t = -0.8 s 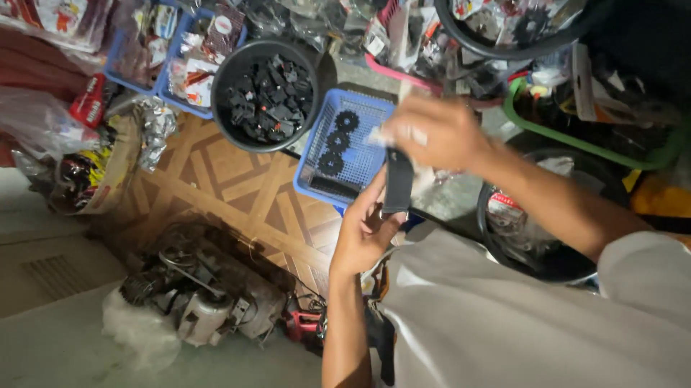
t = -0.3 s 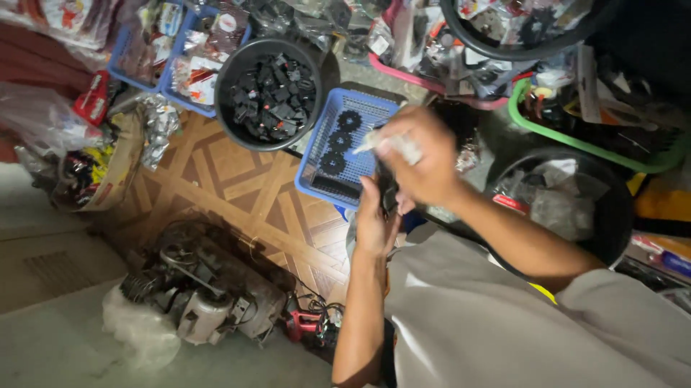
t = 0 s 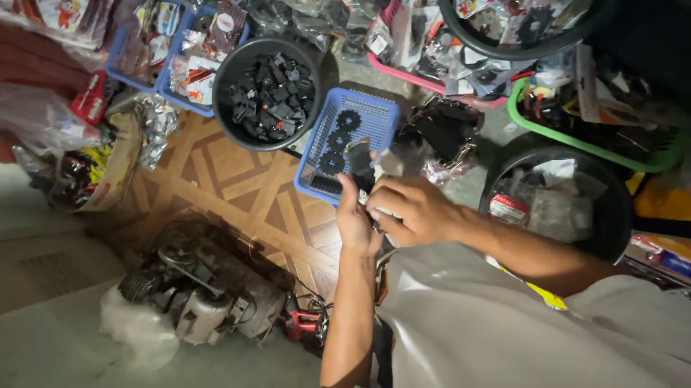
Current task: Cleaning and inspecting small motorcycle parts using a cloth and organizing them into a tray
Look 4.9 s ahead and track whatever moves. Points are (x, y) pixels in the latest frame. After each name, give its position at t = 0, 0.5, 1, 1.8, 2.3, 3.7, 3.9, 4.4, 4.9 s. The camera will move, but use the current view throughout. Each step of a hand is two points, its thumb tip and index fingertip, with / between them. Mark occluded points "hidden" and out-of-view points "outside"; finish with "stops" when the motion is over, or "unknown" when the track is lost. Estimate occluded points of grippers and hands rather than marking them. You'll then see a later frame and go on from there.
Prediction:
white cloth: (380, 200) (422, 180) (467, 172) (451, 174) (362, 194) (389, 192) (418, 201) (460, 172) (481, 170)
black rubber strap with metal ends: (363, 172) (377, 184) (430, 117) (427, 125) (427, 125) (427, 125) (427, 125) hidden hidden
black rubber strap with metal ends: (328, 185) (328, 185) (349, 181) (364, 181) (353, 181) (353, 170) (378, 160) (436, 135) (436, 135)
left hand: (334, 175)/(369, 161) (356, 168)/(373, 148) (355, 177)/(358, 170) (345, 155)/(348, 149) (324, 153)/(349, 159) (306, 148)/(355, 143) (338, 134)/(370, 135) (332, 159)/(326, 152) (343, 159)/(333, 153)
right hand: (371, 206)/(368, 205) (403, 163)/(409, 155) (456, 135)/(465, 136) (439, 174)/(438, 158) (359, 198)/(358, 199) (371, 202)/(372, 191) (408, 179)/(410, 175) (453, 137)/(468, 137) (498, 141)/(498, 134)

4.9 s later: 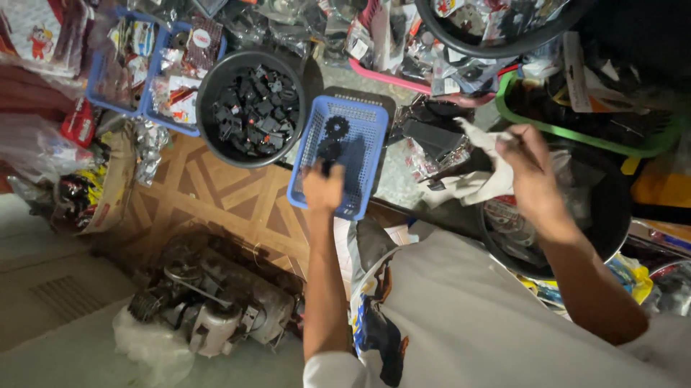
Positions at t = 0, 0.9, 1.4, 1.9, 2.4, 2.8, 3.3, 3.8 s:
white cloth: (480, 172) (384, 178) (380, 163) (431, 204) (501, 196) (528, 200) (515, 197) (457, 169)
small black sprocket: (326, 166) (370, 165) (384, 183) (402, 174) (408, 179) (407, 190) stops
small black sprocket: (329, 149) (329, 149) (329, 149) (329, 149) (329, 149) (329, 149) (326, 149) (371, 167)
left hand: (339, 168)/(328, 162) (333, 158)/(366, 143) (355, 168)/(379, 150) (405, 193)/(395, 178) (407, 185)/(389, 160) (342, 157)/(328, 140) (334, 163)/(335, 148) (355, 166)/(362, 151)
right hand: (495, 143)/(495, 135) (392, 180)/(384, 178) (384, 173)/(381, 165) (443, 206)/(430, 198) (530, 190)/(532, 182) (575, 200)/(574, 194) (548, 194)/(546, 189) (464, 174)/(457, 160)

